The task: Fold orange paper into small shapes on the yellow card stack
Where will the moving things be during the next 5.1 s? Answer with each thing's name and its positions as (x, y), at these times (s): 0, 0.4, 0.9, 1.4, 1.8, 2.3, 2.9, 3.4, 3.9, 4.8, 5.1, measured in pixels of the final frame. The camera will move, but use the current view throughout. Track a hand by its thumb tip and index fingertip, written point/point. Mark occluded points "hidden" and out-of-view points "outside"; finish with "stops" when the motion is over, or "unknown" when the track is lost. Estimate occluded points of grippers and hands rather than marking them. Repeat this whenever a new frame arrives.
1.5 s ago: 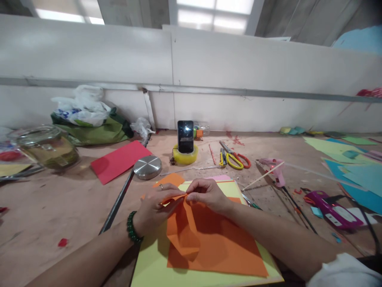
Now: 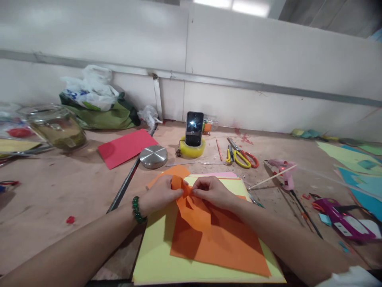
folded orange paper piece: (192, 206) (190, 204) (192, 207) (192, 206) (192, 207) (186, 202) (192, 209) (189, 214) (189, 216) (186, 214) (185, 217)
left hand: (182, 192)/(184, 192) (183, 193)/(180, 195) (186, 195)/(185, 198) (185, 194)/(189, 193) (189, 191)/(189, 192) (184, 186)/(185, 191) (184, 190)/(186, 196) (184, 194)/(183, 198) (180, 195)/(182, 199) (181, 196)/(186, 203) (182, 194)/(185, 202)
right hand: (193, 194)/(195, 194) (197, 193)/(198, 194) (189, 189)/(197, 197) (190, 200)/(191, 188) (193, 191)/(193, 184) (195, 185)/(192, 185) (193, 188)/(189, 192) (192, 191)/(190, 192) (195, 195)/(189, 194) (192, 193)/(188, 193) (194, 196)/(188, 191)

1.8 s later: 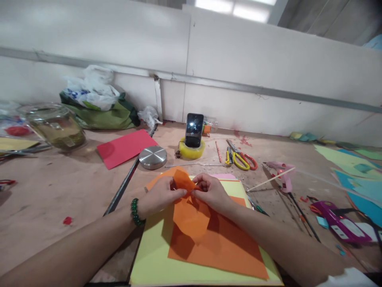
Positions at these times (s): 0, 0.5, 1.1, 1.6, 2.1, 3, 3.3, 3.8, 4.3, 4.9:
folded orange paper piece: (190, 208) (185, 203) (191, 210) (188, 216) (187, 218) (185, 215) (184, 218) (188, 219) (188, 220) (187, 222)
left hand: (188, 192)/(188, 193) (183, 187)/(184, 192) (183, 192)/(185, 197) (183, 196)/(182, 200) (179, 196)/(181, 200) (180, 198)/(185, 204) (181, 195)/(184, 203) (179, 199)/(183, 206) (175, 198)/(179, 205) (177, 199)/(179, 207)
right hand: (192, 193)/(192, 186) (194, 186)/(191, 186) (192, 189)/(188, 193) (191, 192)/(189, 194) (194, 197)/(188, 195) (191, 194)/(187, 194) (193, 197)/(187, 193) (194, 195)/(188, 196) (190, 195)/(185, 198) (184, 198)/(184, 195)

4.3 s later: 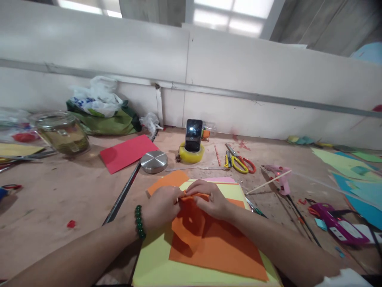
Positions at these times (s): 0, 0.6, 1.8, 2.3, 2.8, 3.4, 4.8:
folded orange paper piece: (189, 222) (188, 224) (183, 208) (193, 198) (193, 190) (190, 182) (190, 199)
left hand: (176, 201)/(180, 208) (178, 202)/(180, 210) (184, 180)/(187, 170) (195, 221)/(193, 174) (192, 201)/(191, 173) (182, 192)/(188, 194) (179, 191)/(185, 200)
right hand: (191, 197)/(186, 201) (185, 200)/(185, 198) (197, 190)/(189, 188) (199, 192)/(191, 184) (193, 188)/(191, 181) (190, 191)/(190, 183) (198, 192)/(193, 193)

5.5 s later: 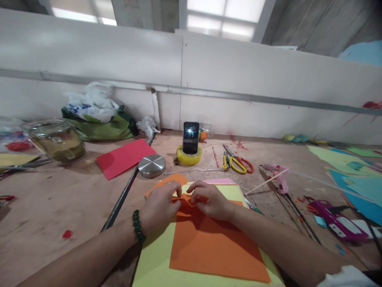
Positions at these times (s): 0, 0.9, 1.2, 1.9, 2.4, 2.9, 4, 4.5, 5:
folded orange paper piece: (186, 202) (185, 205) (187, 197) (186, 198) (187, 199) (185, 196) (186, 203) (184, 189) (186, 190)
left hand: (173, 200)/(178, 198) (176, 205)/(179, 204) (174, 199)/(178, 202) (178, 195)/(181, 205) (182, 197)/(185, 208) (176, 194)/(180, 203) (175, 205)/(186, 201) (182, 190)/(181, 196) unknown
right hand: (199, 201)/(194, 206) (192, 207)/(193, 209) (189, 195)/(192, 188) (190, 195)/(188, 199) (190, 194)/(187, 199) (190, 193)/(190, 198) (193, 203)/(181, 193) (192, 194)/(193, 177) (189, 194)/(189, 194)

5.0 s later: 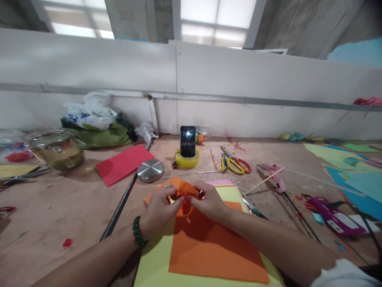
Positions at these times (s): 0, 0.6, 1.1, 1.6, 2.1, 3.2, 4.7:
folded orange paper piece: (184, 193) (179, 191) (182, 194) (179, 197) (181, 202) (183, 207) (187, 213)
right hand: (187, 197)/(187, 197) (187, 193)/(188, 183) (188, 195)/(185, 187) (186, 197)/(184, 198) (187, 201)/(184, 203) (187, 204)/(187, 202) (185, 206)/(188, 208)

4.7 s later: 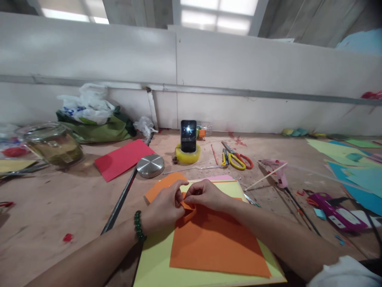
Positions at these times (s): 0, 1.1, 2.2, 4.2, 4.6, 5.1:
folded orange paper piece: (187, 209) (185, 203) (187, 203) (184, 192) (181, 196) (185, 199)
left hand: (180, 209)/(190, 188) (191, 220)/(193, 181) (191, 217)/(191, 178) (190, 203)/(191, 180) (192, 206)/(194, 182) (194, 209)/(196, 177)
right hand: (186, 201)/(189, 204) (190, 194)/(184, 196) (195, 198)/(188, 199) (193, 189)/(192, 189) (180, 205)/(188, 205) (174, 213)/(185, 211)

